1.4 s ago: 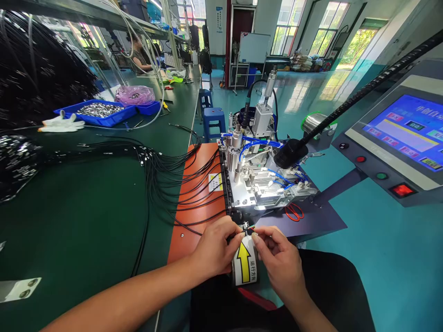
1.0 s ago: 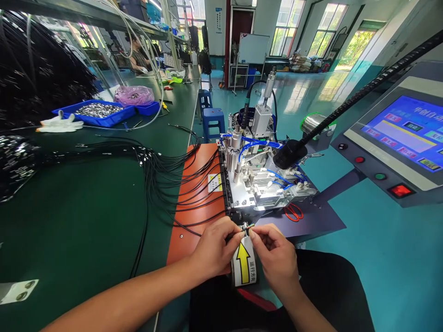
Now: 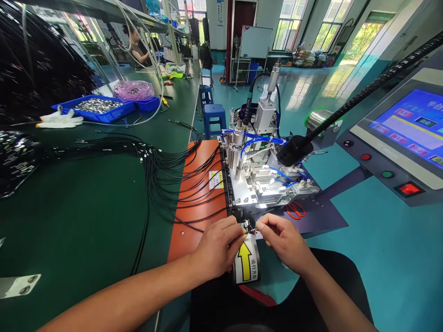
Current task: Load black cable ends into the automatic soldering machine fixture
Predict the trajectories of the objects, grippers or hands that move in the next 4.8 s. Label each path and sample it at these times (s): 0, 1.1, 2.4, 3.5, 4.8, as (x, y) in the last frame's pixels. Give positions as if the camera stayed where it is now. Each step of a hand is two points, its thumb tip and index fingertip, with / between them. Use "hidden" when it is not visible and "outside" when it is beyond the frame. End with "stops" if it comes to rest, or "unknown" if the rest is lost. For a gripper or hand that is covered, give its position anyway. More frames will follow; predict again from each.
left hand: (243, 236)/(240, 245) (235, 229)/(246, 225) (233, 229)/(245, 226) (234, 233)/(245, 229) (236, 232)/(245, 229)
right hand: (259, 224)/(260, 236) (253, 217)/(253, 227) stops

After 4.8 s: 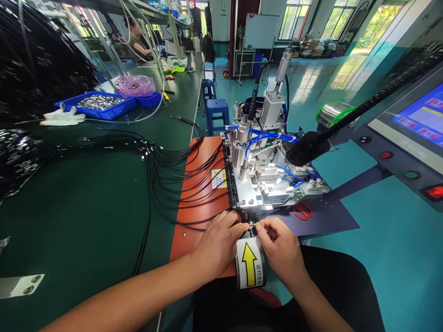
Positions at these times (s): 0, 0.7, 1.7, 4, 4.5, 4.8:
black cable: (191, 228) (191, 228) (192, 227) (197, 216) stops
black cable: (147, 240) (147, 240) (147, 240) hidden (187, 246) (192, 232)

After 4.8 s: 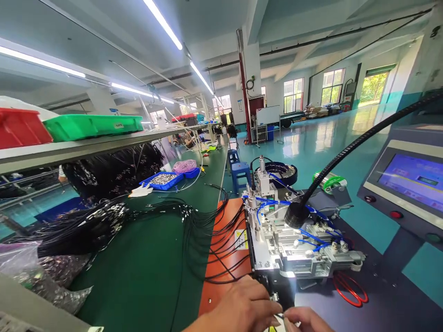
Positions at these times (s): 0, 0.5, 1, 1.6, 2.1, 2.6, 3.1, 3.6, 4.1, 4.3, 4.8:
black cable: (219, 295) (225, 271) (226, 273) (226, 273) (226, 274) (226, 275) (227, 276) (227, 274) (229, 271) (223, 279) (225, 283)

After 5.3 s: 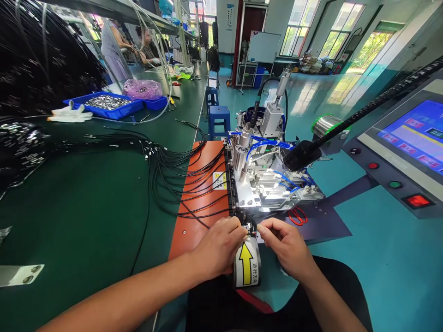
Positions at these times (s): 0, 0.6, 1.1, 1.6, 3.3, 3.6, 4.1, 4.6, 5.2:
black cable: (199, 219) (195, 218) (196, 219) (196, 218) (195, 219) (195, 219) (195, 220) (194, 219) (206, 213)
left hand: (243, 239)/(243, 242) (237, 231)/(245, 228) (235, 230)/(244, 228) (239, 233)/(246, 230) (233, 233)/(245, 232) (233, 233)/(247, 231) (234, 234)/(247, 232) (234, 230)/(239, 232) (221, 230)/(227, 234)
right hand: (260, 227)/(259, 236) (254, 220)/(252, 230) (254, 221)/(252, 230) (254, 220)/(252, 231) (255, 226)/(254, 235) (255, 221)/(251, 226) (254, 222)/(251, 225) (254, 222)/(253, 229) (259, 245)/(256, 251)

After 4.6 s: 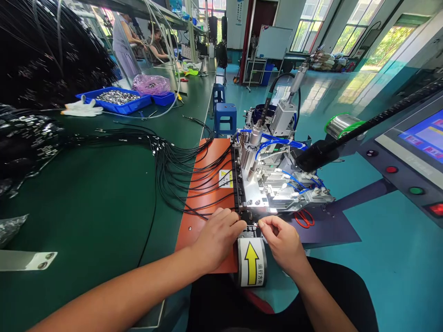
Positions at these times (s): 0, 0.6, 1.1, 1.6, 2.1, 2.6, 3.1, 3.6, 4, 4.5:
black cable: (201, 216) (211, 210) stops
black cable: (150, 234) (150, 234) (154, 216) (220, 236) (215, 211) (206, 215) (207, 217) stops
left hand: (240, 229)/(245, 231) (228, 229)/(233, 233) (139, 252)/(146, 241) (215, 225)/(223, 219) (263, 240)/(264, 241) (257, 238)/(254, 242) stops
right hand: (261, 222)/(259, 229) (266, 245)/(262, 252) (255, 267)/(251, 274) (234, 274)/(225, 253) (275, 238)/(270, 237) (279, 243)/(280, 227) (280, 243)/(276, 231) (272, 231)/(270, 230) (265, 229)/(263, 231) (275, 232)/(272, 232)

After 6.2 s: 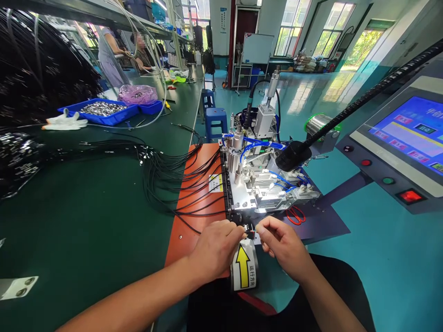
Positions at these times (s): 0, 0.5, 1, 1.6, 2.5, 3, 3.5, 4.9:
left hand: (242, 236)/(238, 242) (243, 236)/(237, 243) (243, 236)/(237, 244) (243, 236)/(237, 244) (232, 234)/(242, 229) (231, 234)/(241, 230) (232, 237)/(240, 231) (235, 238)/(245, 229)

